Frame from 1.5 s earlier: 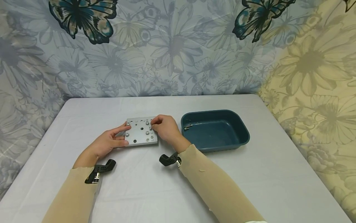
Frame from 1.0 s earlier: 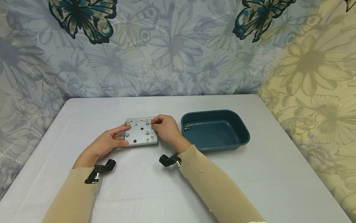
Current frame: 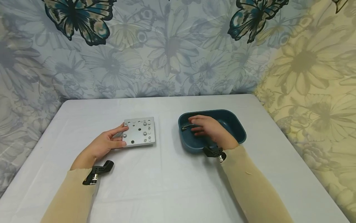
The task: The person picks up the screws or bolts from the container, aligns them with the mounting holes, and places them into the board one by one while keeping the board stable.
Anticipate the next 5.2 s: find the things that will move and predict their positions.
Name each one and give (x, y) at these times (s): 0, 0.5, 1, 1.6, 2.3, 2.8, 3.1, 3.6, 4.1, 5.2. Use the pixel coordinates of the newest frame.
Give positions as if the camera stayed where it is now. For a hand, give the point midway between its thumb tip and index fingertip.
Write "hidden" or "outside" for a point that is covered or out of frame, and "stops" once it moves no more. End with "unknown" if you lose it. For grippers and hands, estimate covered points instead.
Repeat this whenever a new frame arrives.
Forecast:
small silver screw: (187, 126) (187, 126) (187, 126) (187, 126) (191, 129) (190, 130) (190, 130) (190, 127) (188, 117) (154, 111)
right hand: (195, 120) (196, 125) (200, 124) (200, 125) (197, 132) (197, 133) (197, 131) (197, 124) (197, 116) (161, 109)

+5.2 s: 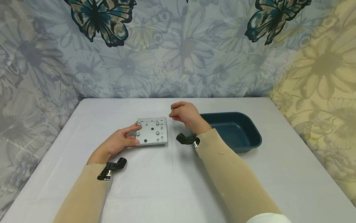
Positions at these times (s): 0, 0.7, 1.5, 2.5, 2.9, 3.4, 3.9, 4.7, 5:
small silver screw: (171, 110) (165, 113) (162, 118) (159, 118) (161, 113) (163, 114) (162, 117) (162, 121) (162, 121)
right hand: (175, 109) (168, 113) (166, 116) (160, 116) (164, 111) (166, 110) (165, 114) (197, 100) (209, 115)

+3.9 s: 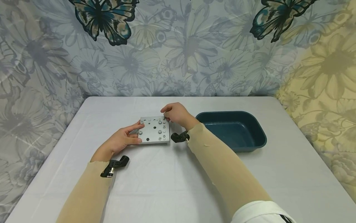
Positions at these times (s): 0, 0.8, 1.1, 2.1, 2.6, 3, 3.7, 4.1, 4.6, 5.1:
large silver bolt: hidden (201, 128) (201, 128) (200, 132) (201, 132) (205, 127) (206, 125) (201, 117) (169, 118) (157, 122)
right hand: (167, 113) (200, 100) (211, 115) (204, 133) (205, 133) (210, 130) (210, 125) (205, 115) (173, 116) (161, 122)

